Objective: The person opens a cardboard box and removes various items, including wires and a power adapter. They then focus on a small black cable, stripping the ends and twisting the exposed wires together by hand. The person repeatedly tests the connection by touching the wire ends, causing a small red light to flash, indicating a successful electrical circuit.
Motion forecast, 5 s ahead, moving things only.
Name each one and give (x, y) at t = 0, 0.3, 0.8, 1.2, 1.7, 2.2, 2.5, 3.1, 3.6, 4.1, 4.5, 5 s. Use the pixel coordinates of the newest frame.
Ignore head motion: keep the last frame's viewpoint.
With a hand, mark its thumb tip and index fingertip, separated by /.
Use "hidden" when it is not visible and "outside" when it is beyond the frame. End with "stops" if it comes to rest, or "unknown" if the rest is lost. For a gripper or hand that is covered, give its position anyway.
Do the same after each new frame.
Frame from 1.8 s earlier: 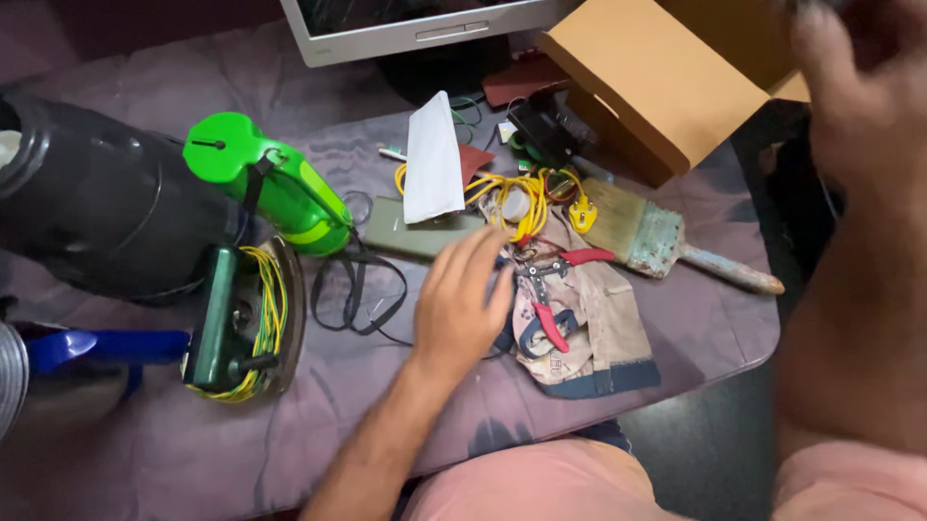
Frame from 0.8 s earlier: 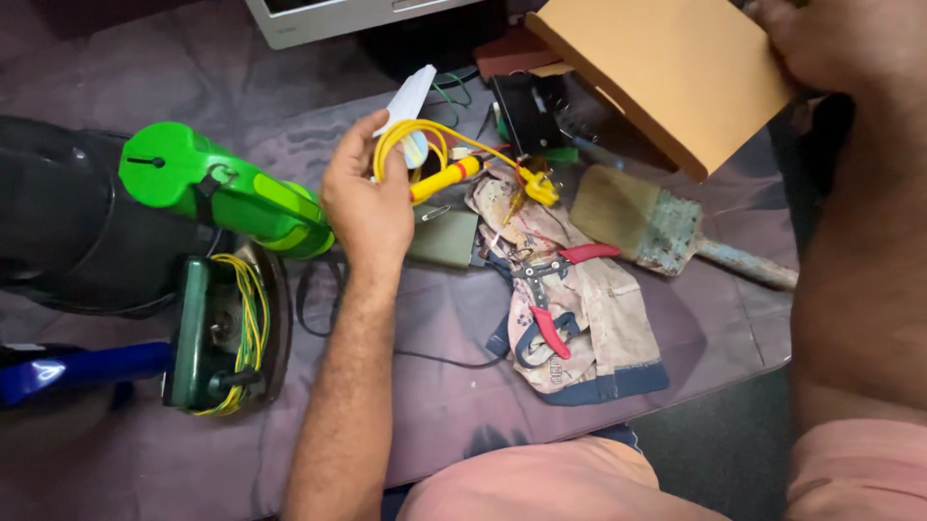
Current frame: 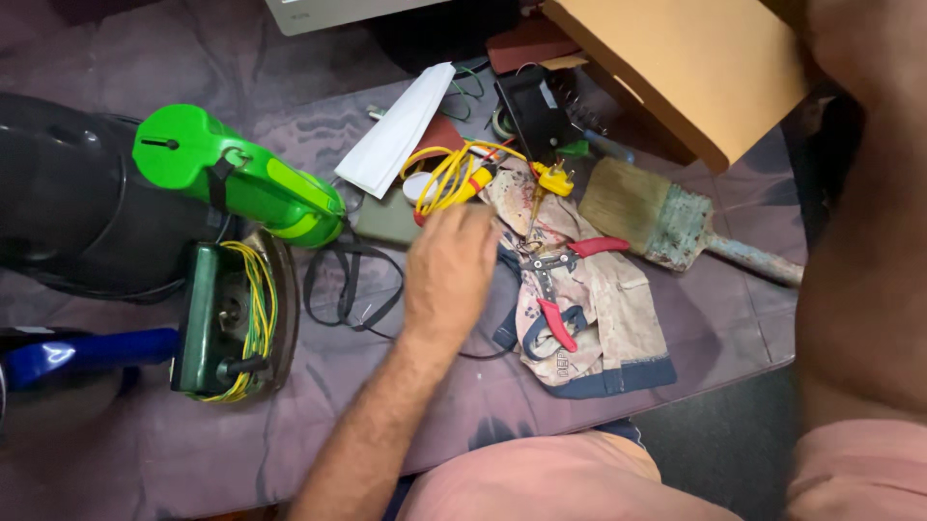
beige and navy rag: (601, 318) (601, 318) (582, 352) (603, 357) (615, 349) (586, 312) stops
red-handled wire stripper: (553, 276) (553, 276) (547, 297) (582, 306) (584, 300) (548, 285) stops
small thin wire piece: hidden hidden hidden hidden hidden hidden hidden (369, 308) (409, 283) (426, 279) stops
left hand: (501, 230)/(491, 210) (512, 260)/(495, 226) (543, 235)/(528, 191) (524, 203)/(534, 160) (513, 174)/(509, 152) (537, 283)/(537, 246) (386, 367)/(371, 367) (365, 323)/(355, 313) (402, 297)/(401, 287) (409, 288)/(410, 284) (412, 291)/(415, 277) (416, 290)/(419, 277)
right hand: outside (661, 222)/(671, 210) (560, 273)/(552, 248) (594, 288)/(573, 264) (592, 270)/(568, 254) (554, 187)/(556, 174) (580, 193)/(582, 175) (491, 298)/(486, 283) (470, 260)/(468, 251) (452, 273)/(449, 263) (452, 269)/(449, 256) (451, 272)/(444, 256)

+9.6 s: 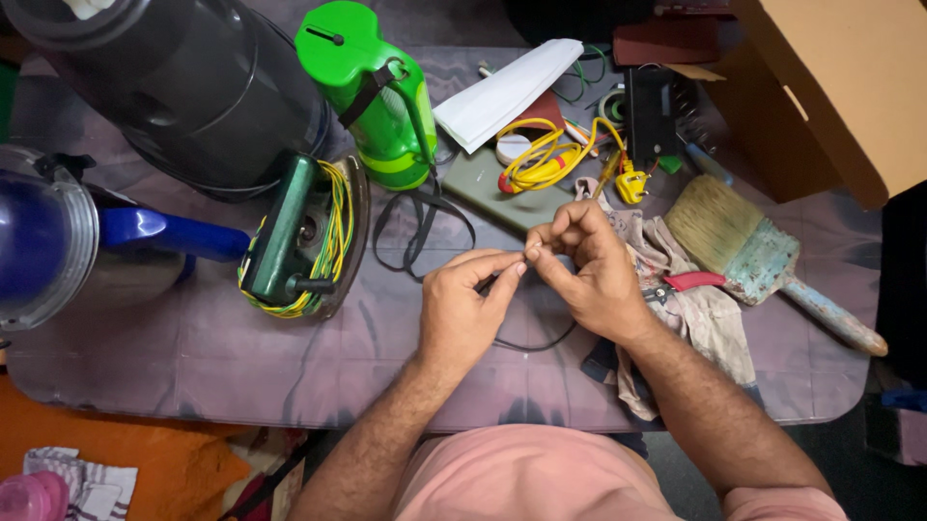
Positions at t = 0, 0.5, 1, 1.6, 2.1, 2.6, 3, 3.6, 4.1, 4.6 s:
right hand: (535, 254)/(555, 232) (557, 237)/(569, 216) (541, 251)/(547, 235) (537, 249)/(548, 237) (539, 247)/(547, 232) (538, 248)/(549, 232) (539, 248)/(551, 230) (541, 248)/(558, 229) (542, 245)/(557, 226) (543, 248)/(567, 230)

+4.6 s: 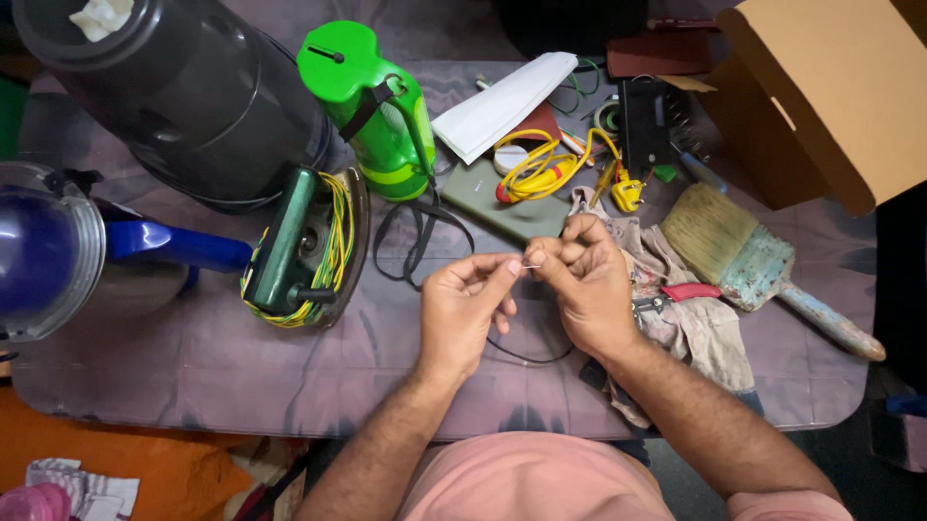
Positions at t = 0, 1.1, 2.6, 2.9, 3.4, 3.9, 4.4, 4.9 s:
small thin wire piece: (527, 266) (512, 256) (508, 264) (506, 270) (503, 273) (519, 261) stops
left hand: (513, 268)/(518, 262) (496, 259)/(501, 256) (500, 263)/(502, 261) (494, 261)/(501, 259) (490, 255)/(499, 254) (511, 264)/(516, 256) (495, 263)/(517, 267) (520, 276)/(522, 260)
right hand: (540, 255)/(564, 238) (548, 243)/(559, 227) (520, 271)/(519, 263) (511, 277)/(511, 270) (519, 271)/(518, 254) (526, 265)/(524, 252) (536, 259)/(533, 256) (532, 267)/(532, 262)

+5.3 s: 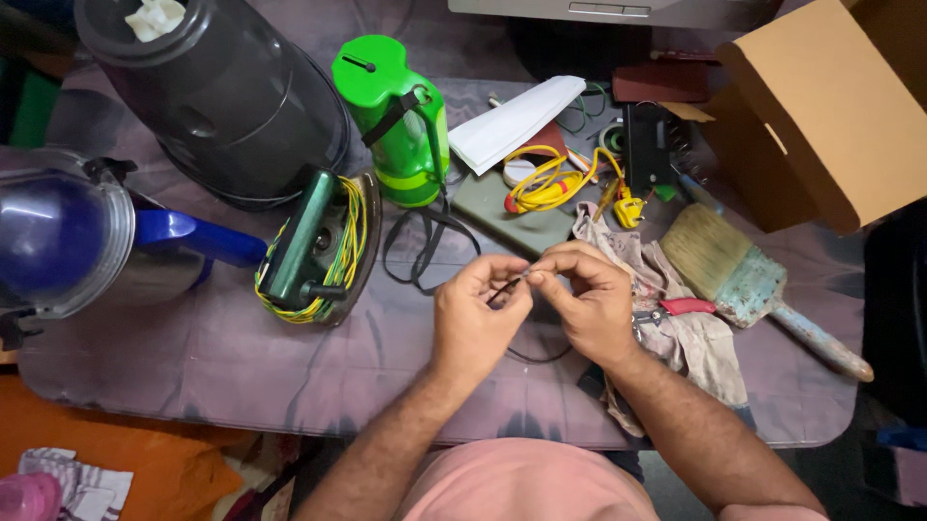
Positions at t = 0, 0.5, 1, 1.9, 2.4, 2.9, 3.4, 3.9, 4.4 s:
small thin wire piece: (521, 275) (526, 273) (520, 272) (525, 286) (528, 280) (521, 262) (537, 276) stops
left hand: (527, 282)/(521, 266) (520, 280)/(525, 272) (509, 281)/(515, 271) (519, 282)/(523, 276) (520, 279)/(519, 269) (511, 268)/(517, 266) (527, 281)/(532, 273) stops
right hand: (534, 276)/(538, 269) (544, 271)/(537, 261) (548, 266)/(544, 249) (546, 275)/(558, 273) (547, 274)/(559, 271) (556, 257)/(561, 252) (551, 277)/(556, 263) (544, 286)/(548, 268) (551, 280)/(547, 273)

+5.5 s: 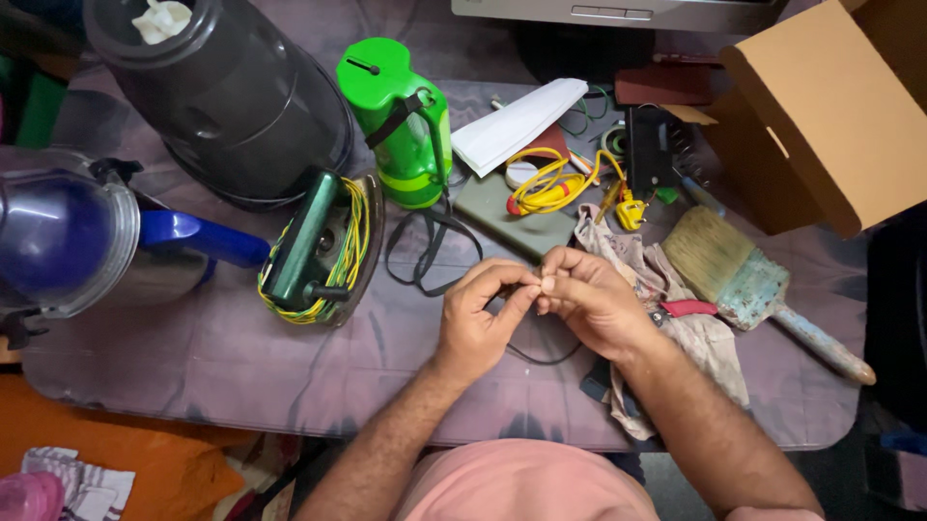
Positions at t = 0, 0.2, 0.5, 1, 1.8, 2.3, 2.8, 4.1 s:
left hand: (535, 287)/(529, 278) (528, 285)/(526, 279) (520, 277)/(520, 272) (524, 278)/(523, 273) (519, 272)/(519, 271) (524, 276)/(527, 276) (526, 278)/(535, 277) (534, 283)/(526, 273)
right hand: (549, 279)/(549, 275) (547, 279)/(542, 263) (540, 290)/(556, 257) (540, 279)/(544, 269) (544, 278)/(549, 258) (544, 288)/(544, 267) stops

